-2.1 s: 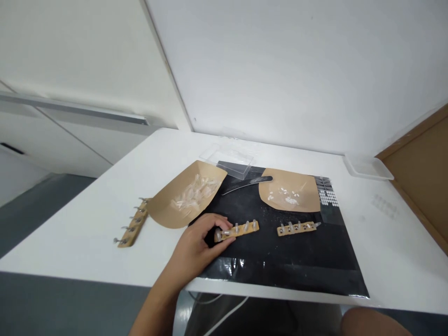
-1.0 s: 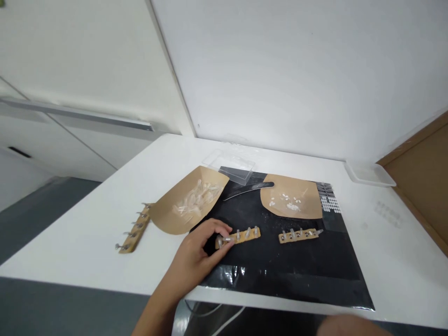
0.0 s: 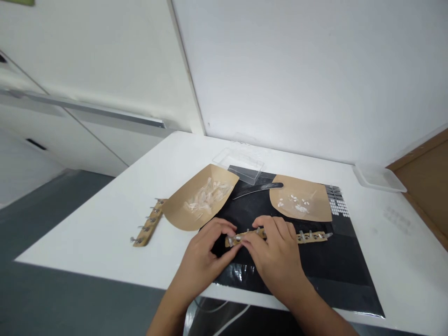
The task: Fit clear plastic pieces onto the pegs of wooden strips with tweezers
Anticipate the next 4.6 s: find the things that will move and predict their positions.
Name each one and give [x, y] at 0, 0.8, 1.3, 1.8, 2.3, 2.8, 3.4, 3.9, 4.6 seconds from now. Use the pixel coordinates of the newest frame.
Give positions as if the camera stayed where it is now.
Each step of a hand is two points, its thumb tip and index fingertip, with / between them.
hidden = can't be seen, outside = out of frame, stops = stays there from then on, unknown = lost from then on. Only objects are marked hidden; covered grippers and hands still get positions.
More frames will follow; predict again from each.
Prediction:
left hand: [238, 241]/[235, 239] [236, 242]/[239, 234] [233, 249]/[232, 235] [229, 245]/[229, 229] [225, 238]/[235, 235] [226, 243]/[230, 232] [230, 243]/[230, 234] [230, 248]/[230, 234] [233, 246]/[233, 225]
right hand: [246, 236]/[249, 241] [239, 240]/[244, 242] [256, 237]/[256, 239] [260, 244]/[259, 241] [258, 248]/[257, 234] [256, 250]/[254, 236] [259, 247]/[256, 236] [263, 243]/[260, 235] [276, 244]/[276, 239]

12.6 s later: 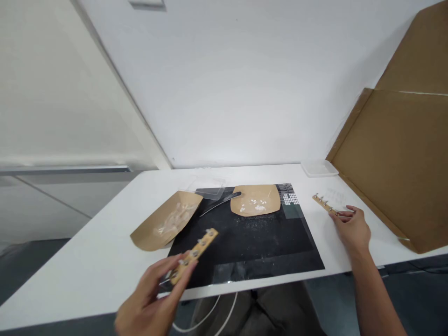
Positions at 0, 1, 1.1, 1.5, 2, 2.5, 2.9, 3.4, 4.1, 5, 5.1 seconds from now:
wooden strip with five metal pegs: [194, 256] [255, 241] stops
left hand: [184, 269]/[176, 259] [249, 246]/[249, 235] [247, 246]/[246, 236] [238, 243]/[241, 241] [236, 244]/[238, 240] [238, 243]/[238, 243] [239, 243]/[238, 244] [240, 245]/[239, 240] stops

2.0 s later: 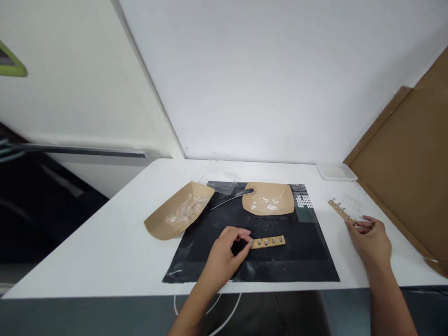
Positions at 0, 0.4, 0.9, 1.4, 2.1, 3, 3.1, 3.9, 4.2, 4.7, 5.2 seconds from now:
left hand: [248, 242]/[250, 239] [250, 242]/[250, 241] [250, 242]/[249, 243] [251, 244]/[251, 239] [251, 242]/[251, 239] [251, 242]/[251, 238] [250, 242]/[251, 239] [242, 235]/[244, 233] [241, 236]/[244, 231] [234, 232]/[238, 219] [235, 232]/[241, 224]

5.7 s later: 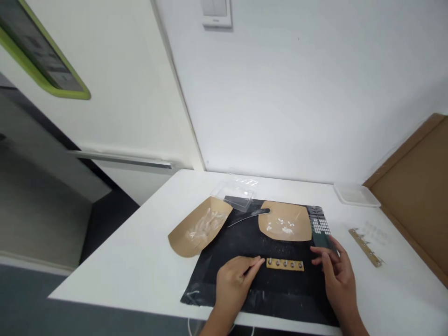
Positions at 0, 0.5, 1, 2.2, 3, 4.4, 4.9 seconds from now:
left hand: [261, 261]/[262, 263] [251, 256]/[259, 245] [267, 247]/[267, 248] [274, 227]/[276, 204] [273, 224]/[272, 204] [275, 224]/[282, 224] [273, 224]/[285, 212]
right hand: [324, 252]/[329, 237] [323, 252]/[329, 237] [322, 253]/[326, 242] [338, 252]/[341, 235] [340, 256]/[349, 241] [322, 254]/[312, 251] [320, 256]/[313, 251]

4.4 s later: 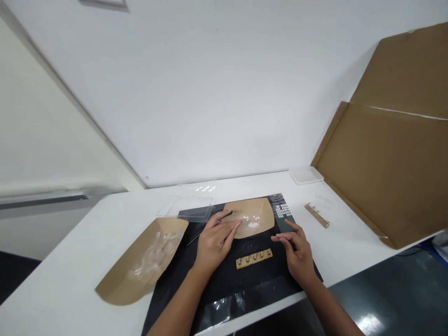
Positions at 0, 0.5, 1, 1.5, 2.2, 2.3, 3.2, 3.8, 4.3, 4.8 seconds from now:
left hand: [236, 225]/[242, 223] [234, 226]/[241, 211] [244, 231]/[248, 218] [242, 228]/[245, 222] [255, 246]/[257, 220] [261, 250]/[259, 218] [234, 233]/[254, 232] [94, 293]/[128, 279] [120, 276]/[117, 291] [199, 232]/[202, 231]
right hand: [283, 237]/[275, 237] [282, 239]/[276, 238] [260, 224]/[248, 229] [263, 215]/[239, 228] [286, 202]/[249, 205] [288, 201]/[251, 203] [310, 202]/[281, 203] [303, 203]/[271, 210] [295, 207]/[265, 214] [275, 228]/[254, 225]

